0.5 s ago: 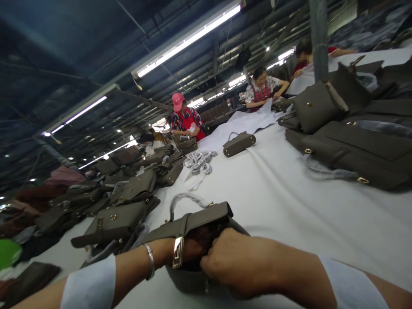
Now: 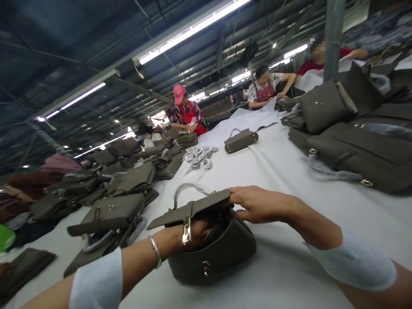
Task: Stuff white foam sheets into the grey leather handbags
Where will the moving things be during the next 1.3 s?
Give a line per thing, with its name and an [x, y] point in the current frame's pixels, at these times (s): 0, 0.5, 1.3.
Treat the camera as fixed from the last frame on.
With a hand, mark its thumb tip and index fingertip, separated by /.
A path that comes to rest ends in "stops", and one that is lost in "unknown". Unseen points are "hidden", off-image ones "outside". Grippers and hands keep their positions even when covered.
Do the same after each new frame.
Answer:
grey leather handbag: [206, 239] [202, 236] [206, 212]
left hand: [215, 229]/[223, 219] [199, 219]/[203, 218] [226, 209]/[223, 214]

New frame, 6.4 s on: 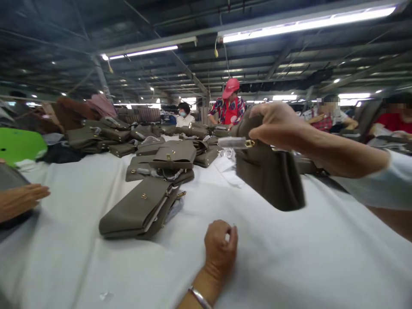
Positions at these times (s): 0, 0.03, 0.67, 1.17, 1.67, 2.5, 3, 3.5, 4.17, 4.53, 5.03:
grey leather handbag: [269, 170] [287, 175] [307, 273] [307, 273] [307, 273] [307, 273] [299, 276] [291, 280] [281, 272] [271, 259] [270, 285]
white foam sheet: [228, 172] [228, 172] [237, 177] [234, 170] [289, 261] outside [381, 292] [374, 274] [369, 270] [374, 271] [404, 280]
left hand: [231, 227]/[230, 237] [226, 224]/[226, 233] [233, 224]/[230, 235] [232, 225]/[229, 234] outside/[263, 214] outside/[348, 305] unknown
right hand: [250, 133]/[249, 128] [259, 144]/[257, 139] [246, 186]/[245, 182] [237, 170]/[236, 171] outside/[332, 289] outside unknown

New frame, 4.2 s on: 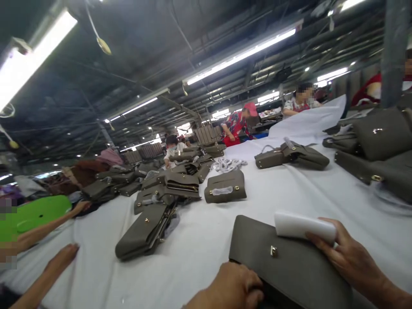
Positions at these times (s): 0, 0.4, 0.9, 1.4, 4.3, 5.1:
grey leather handbag: [286, 266] [276, 256] [278, 281] [272, 267] [248, 237] [270, 258]
white foam sheet: [304, 228] [309, 228] [319, 228] [325, 220] [315, 244] [294, 243]
left hand: [260, 301]/[266, 299] [257, 282]/[261, 284] [255, 288]/[272, 269] [286, 288]/[282, 270] [311, 289]/[312, 274] [266, 296]/[264, 303]
right hand: [311, 235]/[318, 225] [317, 236]/[322, 226] [323, 233]/[335, 230] [330, 226]/[342, 225] [336, 266]/[333, 246] [309, 259]/[309, 241]

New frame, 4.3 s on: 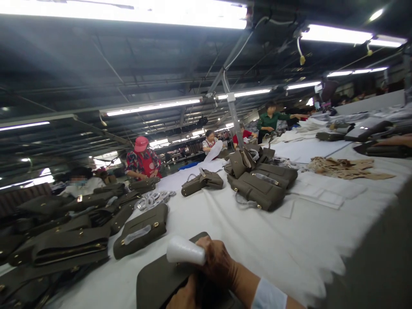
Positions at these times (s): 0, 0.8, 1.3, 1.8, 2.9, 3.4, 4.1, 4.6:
grey leather handbag: [171, 279] [170, 300] [172, 289] [163, 295] outside outside outside outside
white foam sheet: [185, 251] [180, 258] [187, 251] [170, 308] outside outside [163, 280] [166, 292]
left hand: [192, 294]/[198, 280] outside [165, 306]/[162, 308] [151, 272]/[153, 276] [147, 294]/[152, 293] [147, 290]/[147, 287] [143, 304]/[147, 298] [141, 293]/[142, 301]
right hand: [195, 261]/[195, 247] [188, 266]/[189, 251] [193, 262]/[197, 243] outside/[179, 294] [181, 307]/outside [173, 300]/outside [175, 285]/[167, 275] [189, 292]/[175, 292]

